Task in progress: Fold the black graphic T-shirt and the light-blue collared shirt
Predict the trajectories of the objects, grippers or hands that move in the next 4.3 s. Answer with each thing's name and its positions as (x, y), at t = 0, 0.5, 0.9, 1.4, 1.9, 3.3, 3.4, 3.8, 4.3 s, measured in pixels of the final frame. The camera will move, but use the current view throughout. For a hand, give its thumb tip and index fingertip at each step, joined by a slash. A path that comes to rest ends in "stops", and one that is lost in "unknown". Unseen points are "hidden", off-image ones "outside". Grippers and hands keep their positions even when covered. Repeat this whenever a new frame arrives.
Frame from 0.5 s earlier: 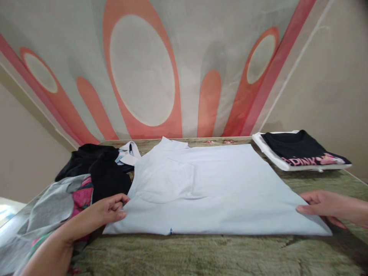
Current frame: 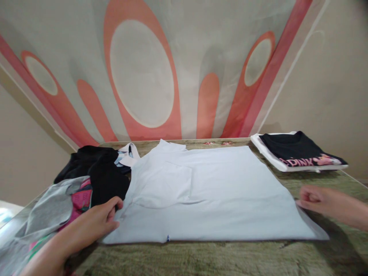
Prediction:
light-blue shirt: (207, 191) (204, 191) (205, 193) (201, 194) (194, 195) (202, 194) stops
left hand: (121, 219)/(122, 210) (174, 218)/(179, 195) (153, 208)/(151, 187) (165, 220)/(172, 218) (163, 221)/(168, 221) (169, 185)/(163, 167) (169, 182)/(161, 162) (164, 169)/(160, 165) (162, 169)/(159, 167)
right hand: (295, 200)/(304, 204) (238, 225)/(224, 203) (248, 224)/(236, 200) (176, 173)/(175, 169) (162, 168)/(163, 165) (174, 171)/(176, 166) (174, 174)/(175, 166) (178, 173)/(178, 167) (179, 173)/(181, 169)

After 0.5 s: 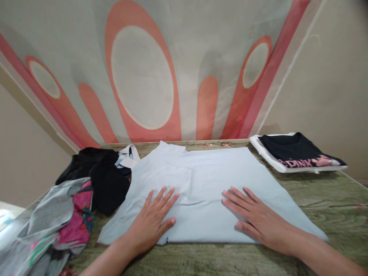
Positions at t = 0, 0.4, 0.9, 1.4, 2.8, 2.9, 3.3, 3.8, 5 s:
light-blue shirt: (204, 192) (205, 194) (200, 195) (194, 196) (203, 195) (203, 195) stops
left hand: (174, 219)/(179, 197) (153, 209)/(152, 188) (165, 221)/(172, 219) (163, 222)/(168, 222) (170, 186)/(164, 169) (169, 184)/(162, 163) (164, 171)/(161, 167) (162, 170)/(160, 168) (149, 184)/(159, 178)
right hand: (238, 227)/(224, 205) (248, 226)/(236, 201) (177, 174)/(175, 171) (162, 169)/(163, 166) (174, 172)/(176, 168) (175, 176)/(176, 167) (179, 175)/(178, 168) (180, 174)/(181, 171) (191, 179)/(186, 176)

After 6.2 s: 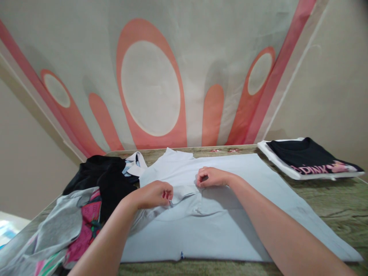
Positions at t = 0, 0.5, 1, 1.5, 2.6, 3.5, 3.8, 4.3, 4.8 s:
light-blue shirt: (219, 204) (218, 204) (219, 204) (218, 204) (217, 206) (216, 211) (215, 208) (216, 211) (219, 213)
left hand: (166, 204)/(169, 204) (158, 193)/(163, 192) (158, 189)/(158, 189) (162, 184)/(164, 183) (195, 196)/(193, 180) (192, 173)/(194, 165) (192, 171)/(193, 161) (175, 161)/(168, 153) (169, 160)/(166, 155)
right hand: (200, 187)/(200, 187) (199, 186)/(198, 185) (199, 188)/(197, 185) (200, 187)/(200, 184) (197, 176)/(195, 166) (234, 177)/(231, 167) (236, 177)/(231, 166) (252, 168)/(248, 160) (256, 167)/(250, 160)

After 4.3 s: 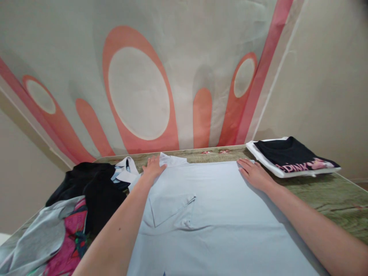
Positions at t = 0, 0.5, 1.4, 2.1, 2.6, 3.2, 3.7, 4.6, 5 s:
light-blue shirt: (207, 215) (210, 216) (209, 214) (209, 214) (208, 216) (210, 223) (211, 224) stops
left hand: (166, 165)/(159, 157) (160, 165)/(158, 160) (157, 163)/(156, 161) (157, 161)/(156, 159) (155, 163)/(156, 157) (147, 193)/(141, 197) unknown
right hand: (241, 169)/(237, 162) (245, 168)/(239, 161) (249, 167)/(242, 162) (248, 167)/(245, 165) (253, 171)/(249, 169) (266, 189)/(259, 187) (269, 189)/(262, 187) (274, 185)/(267, 186) (280, 188)/(269, 190)

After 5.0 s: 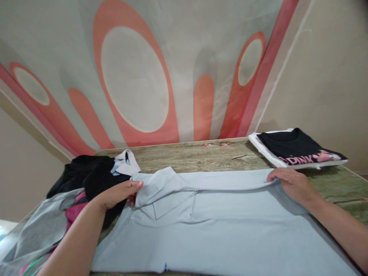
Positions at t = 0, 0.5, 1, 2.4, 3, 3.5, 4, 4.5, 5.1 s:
left hand: (146, 185)/(139, 198) (141, 212)/(140, 215) (149, 228)/(156, 228) (146, 252)/(147, 256) (136, 208)/(138, 204) (136, 180)/(138, 177) (149, 181)/(155, 176) (150, 202)/(161, 198) (134, 220)/(148, 217)
right hand: (282, 180)/(271, 182) (270, 179)/(265, 182) (268, 179)/(264, 183) (196, 197)/(187, 194) (195, 197)/(185, 195) (195, 197)/(185, 196) (195, 196)/(185, 195) (195, 196)/(186, 195) (188, 205)/(178, 202)

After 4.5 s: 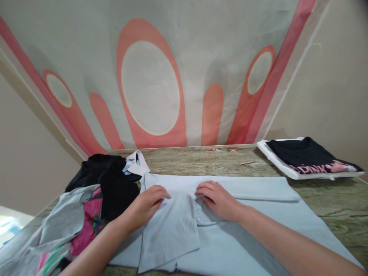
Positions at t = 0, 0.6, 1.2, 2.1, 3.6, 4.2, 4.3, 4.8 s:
left hand: (163, 201)/(173, 198) (147, 217)/(160, 216) (146, 223)/(160, 221) (149, 212)/(152, 214) (150, 203)/(151, 199) (149, 195)/(149, 201) (149, 196)/(147, 202) (150, 203)/(149, 205)
right hand: (206, 199)/(197, 197) (199, 207)/(190, 203) (198, 208)/(190, 208) (190, 195)/(191, 199) (190, 199)/(190, 201) (191, 195)/(188, 193) (191, 195)/(189, 193) (195, 198)/(185, 200)

